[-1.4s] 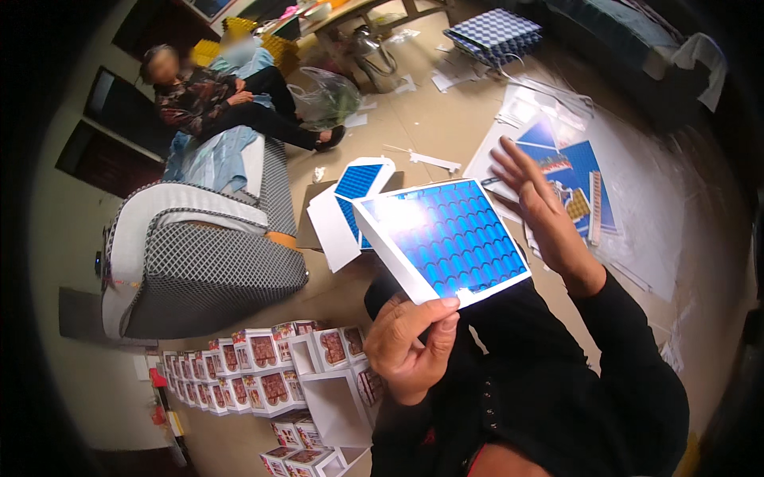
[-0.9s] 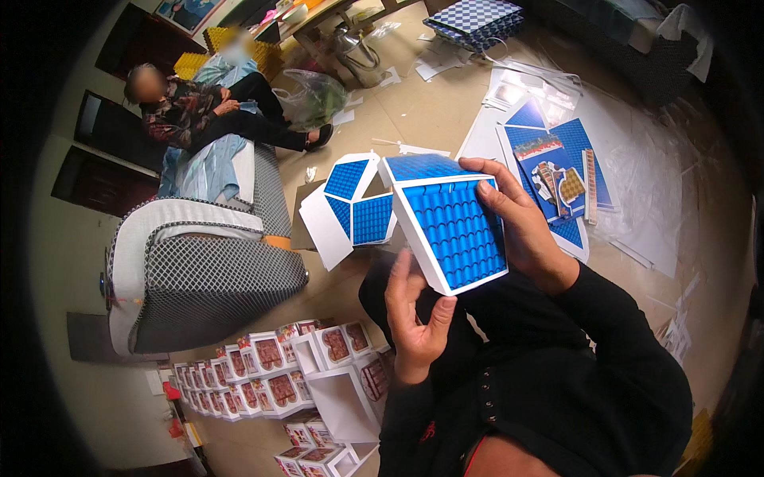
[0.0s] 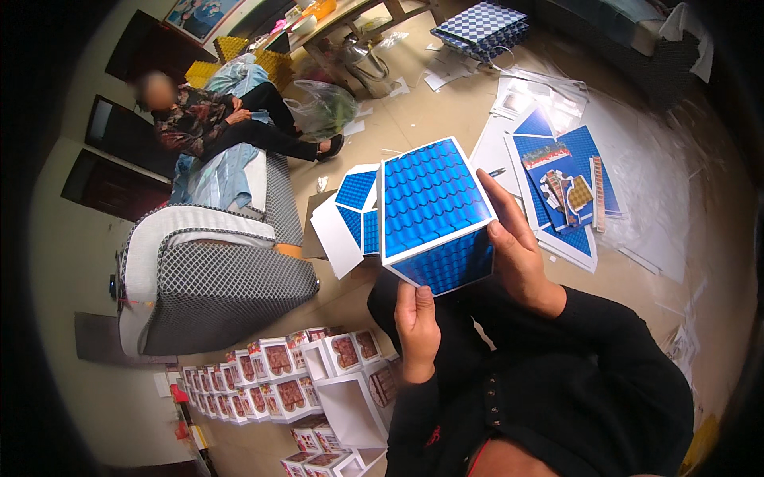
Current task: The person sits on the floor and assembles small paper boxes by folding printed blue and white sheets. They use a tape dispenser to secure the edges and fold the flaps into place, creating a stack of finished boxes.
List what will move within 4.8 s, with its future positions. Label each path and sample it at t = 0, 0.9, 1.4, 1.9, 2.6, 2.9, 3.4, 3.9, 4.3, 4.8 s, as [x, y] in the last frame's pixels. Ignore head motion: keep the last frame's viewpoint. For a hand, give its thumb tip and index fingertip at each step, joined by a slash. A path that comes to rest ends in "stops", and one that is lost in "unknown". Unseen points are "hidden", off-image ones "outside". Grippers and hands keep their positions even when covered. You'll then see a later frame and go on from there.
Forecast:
folded blue and white paper roof box: [438, 217] [437, 228] [437, 226] [427, 232] [650, 202] [721, 336] hidden hidden hidden hidden
left hand: [425, 285]/[420, 263] [403, 282]/[384, 253] [400, 280]/[397, 251] [393, 286]/[393, 256] [458, 230]/[469, 211] [439, 217]/[447, 203] [415, 222]/[422, 211] [369, 247]/[367, 236] [374, 263]/[378, 253] [392, 317]/[396, 305]
right hand: [498, 224]/[481, 176] [492, 240]/[479, 191] [491, 246]/[481, 194] [481, 252]/[476, 193] [675, 223]/[680, 208] [732, 348]/[733, 355] outside unknown

